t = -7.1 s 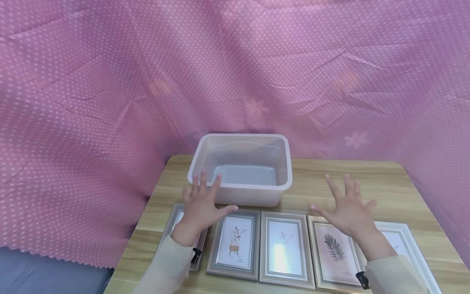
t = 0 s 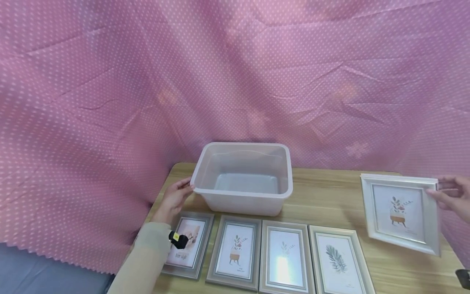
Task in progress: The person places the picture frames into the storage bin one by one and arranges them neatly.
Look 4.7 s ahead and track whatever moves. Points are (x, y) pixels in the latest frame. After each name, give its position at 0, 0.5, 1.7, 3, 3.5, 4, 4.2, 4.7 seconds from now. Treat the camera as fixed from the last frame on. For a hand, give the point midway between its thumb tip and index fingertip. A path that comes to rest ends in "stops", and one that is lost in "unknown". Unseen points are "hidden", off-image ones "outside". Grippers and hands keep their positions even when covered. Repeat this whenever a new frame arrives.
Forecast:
white picture frame with potted plant print: (399, 213) (371, 186) (321, 141) (290, 149) (285, 156) (282, 162) (282, 164) (280, 167)
right hand: (426, 185) (405, 168) (349, 137) (308, 145) (298, 153) (292, 160) (291, 162) (286, 168)

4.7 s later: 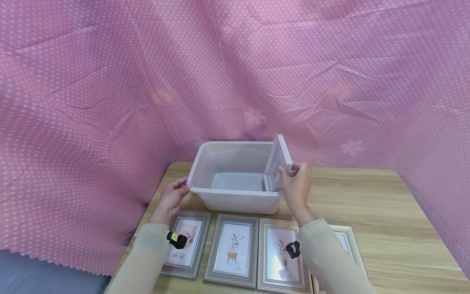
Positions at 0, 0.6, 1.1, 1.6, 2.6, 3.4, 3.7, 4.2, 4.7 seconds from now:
right hand: (283, 166) (280, 169) (280, 173) (279, 178) (285, 179) (313, 199) (324, 204) (339, 211) (348, 223)

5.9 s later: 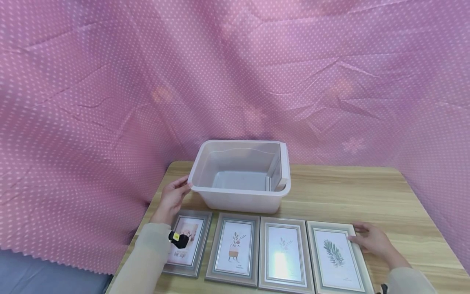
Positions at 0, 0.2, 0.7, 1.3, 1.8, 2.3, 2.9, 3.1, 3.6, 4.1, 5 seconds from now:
gold picture frame with green leaf print: (336, 257) (336, 258) (338, 256) (346, 240) (348, 230) (349, 220) (345, 196) (342, 186) (337, 161) (330, 137) (293, 124)
right hand: (346, 230) (346, 231) (350, 228) (360, 210) (366, 198) (368, 187) (370, 174) (368, 170) (364, 155) (359, 139) (315, 128)

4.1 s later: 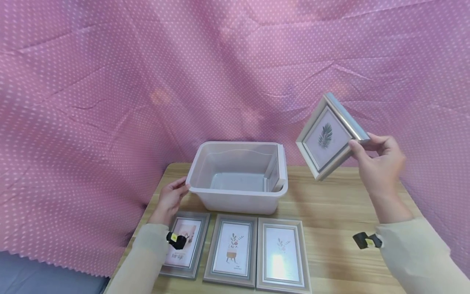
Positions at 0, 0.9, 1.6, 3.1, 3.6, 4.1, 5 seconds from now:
gold picture frame with green leaf print: (327, 137) (291, 124) (270, 144) (266, 165) (269, 167) stops
right hand: (354, 139) (312, 129) (283, 147) (265, 173) (267, 175) (268, 179) (269, 179)

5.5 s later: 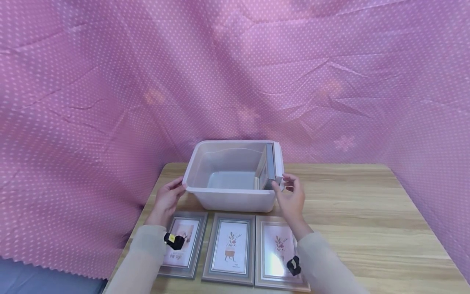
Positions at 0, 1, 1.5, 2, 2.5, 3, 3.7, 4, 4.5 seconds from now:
champagne picture frame with potted plant print: (280, 252) (280, 252) (280, 252) (280, 252) (281, 249) (280, 251) (284, 247) (288, 242) (292, 233)
right hand: (274, 179) (297, 199) (296, 214) (293, 220) (292, 223) (293, 225) (299, 218) (302, 213) (308, 201)

